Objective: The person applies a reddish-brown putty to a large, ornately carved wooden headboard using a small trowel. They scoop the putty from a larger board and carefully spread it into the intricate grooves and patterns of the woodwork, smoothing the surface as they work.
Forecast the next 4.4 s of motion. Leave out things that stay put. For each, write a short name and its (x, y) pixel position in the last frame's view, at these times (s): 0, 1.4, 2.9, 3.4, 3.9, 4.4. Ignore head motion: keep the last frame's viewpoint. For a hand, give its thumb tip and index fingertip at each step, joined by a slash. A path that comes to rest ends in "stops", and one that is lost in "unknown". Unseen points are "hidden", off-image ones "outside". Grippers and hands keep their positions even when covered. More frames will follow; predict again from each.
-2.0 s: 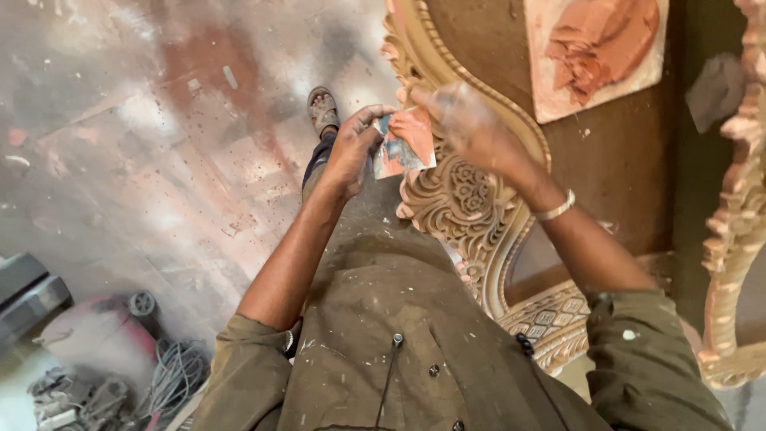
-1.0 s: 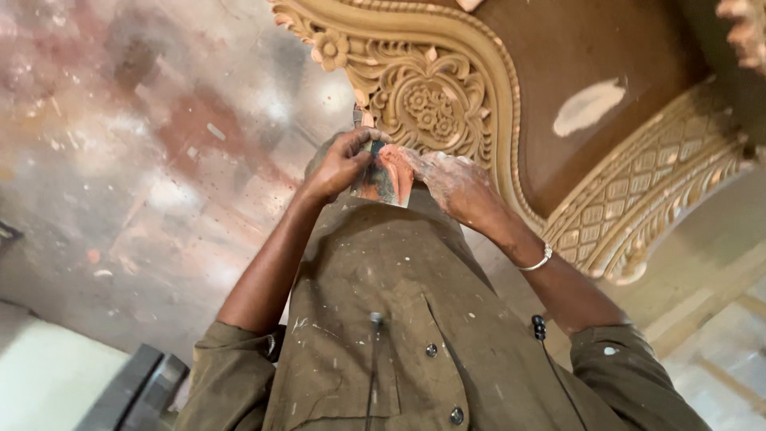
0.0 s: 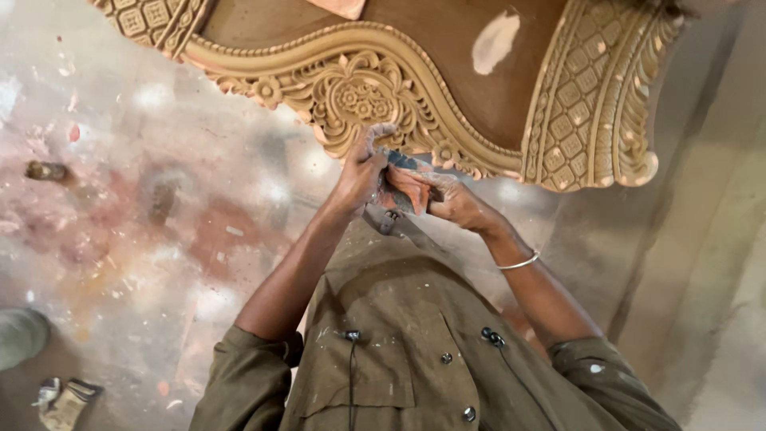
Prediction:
small flat metal putty scraper: (406, 186) (466, 166) outside (355, 1) outside outside
square board with reddish-brown putty: (340, 6) (340, 6) (340, 6) outside outside outside
left hand: (386, 156)/(393, 126) (442, 147)/(447, 102) (335, 2)/outside outside outside outside
right hand: (414, 205)/(397, 167) (546, 195)/(531, 164) (362, 5)/(363, 2) (358, 13)/(359, 14) (371, 0)/(372, 3) outside

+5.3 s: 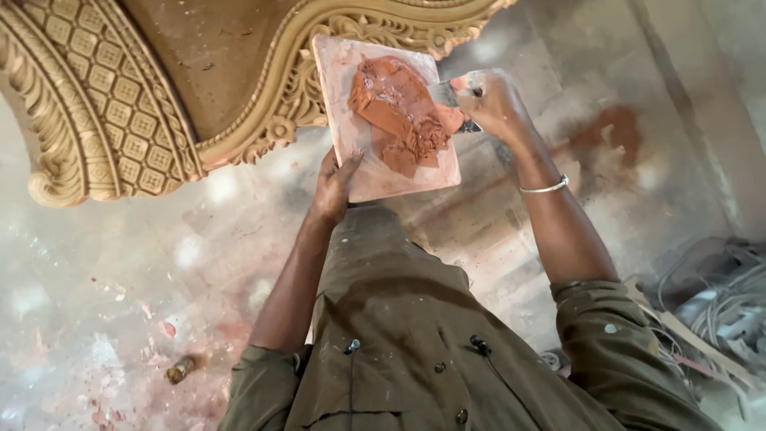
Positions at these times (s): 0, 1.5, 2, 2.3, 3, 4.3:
small flat metal putty scraper: (450, 107) (501, 225) (580, 309) (648, 379) (729, 409) (760, 423)
square board with reddish-brown putty: (388, 117) (477, 208) (579, 280) (600, 311) (722, 371) outside
left hand: (358, 155)/(360, 140) (431, 221)/(443, 219) (550, 284)/(553, 280) (569, 303)/(568, 302) (694, 348)/(690, 345) outside
right hand: (462, 95)/(455, 90) (506, 244)/(503, 218) (558, 332)/(569, 311) (646, 401)/(654, 379) (734, 415)/(719, 411) (754, 421)/(743, 420)

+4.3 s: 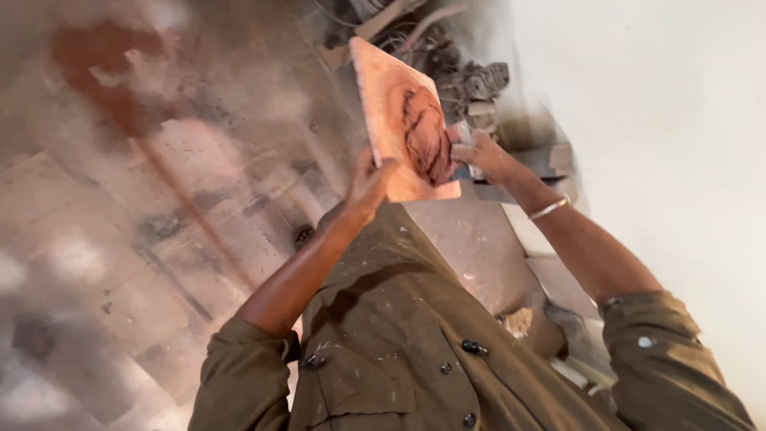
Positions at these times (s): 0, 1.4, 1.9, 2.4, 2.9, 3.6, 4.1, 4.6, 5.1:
small flat metal putty scraper: (457, 148) (551, 35) (598, 88) (532, 148) (666, 94) (659, 80) (656, 80) (627, 106) (629, 91)
square board with reddish-brown putty: (405, 125) (547, 22) (527, 54) (569, 37) (586, 31) (608, 45) (609, 51) (617, 28) (614, 27)
left hand: (396, 157)/(392, 139) (524, 38)/(524, 39) (507, 66)/(504, 61) (547, 39)/(542, 34) (559, 55)/(552, 40) (584, 67)/(581, 52) (586, 67)/(580, 54) (591, 53)/(580, 36) (590, 65)/(586, 45)
right hand: (455, 158)/(454, 163) (554, 60)/(551, 42) (614, 92)/(608, 89) (555, 161)/(553, 162) (664, 113)/(657, 118) (682, 68)/(678, 66) (653, 105)/(661, 73) (633, 133)/(641, 109) (640, 100)/(622, 93)

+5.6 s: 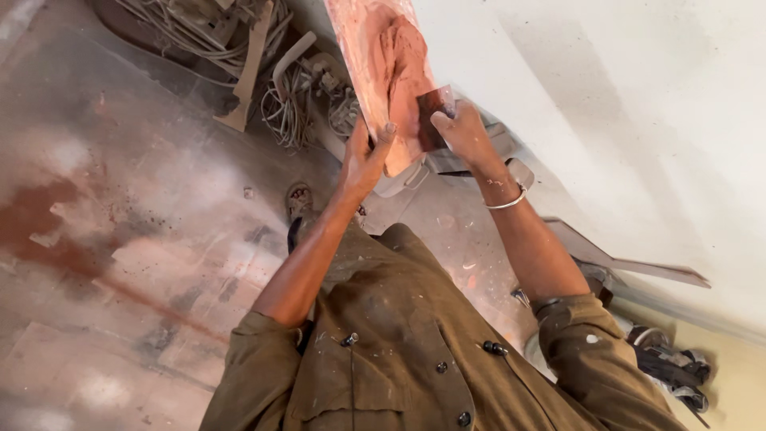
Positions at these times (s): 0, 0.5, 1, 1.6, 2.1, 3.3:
small flat metal putty scraper: (436, 117) (444, 50) (401, 108) (398, 171) (434, 110) (412, 134)
square board with reddish-brown putty: (389, 72) (409, 92) (404, 144) (391, 163) (387, 152) (377, 97)
left hand: (391, 126)/(384, 109) (374, 120)/(376, 98) (376, 119)/(386, 121) (371, 164)/(370, 166) (350, 131)/(357, 134) (341, 92)/(347, 94)
right hand: (438, 114)/(430, 113) (453, 63)/(447, 46) (397, 124)/(407, 117) (404, 167)/(405, 158) (438, 111)/(431, 91) (408, 147)/(404, 137)

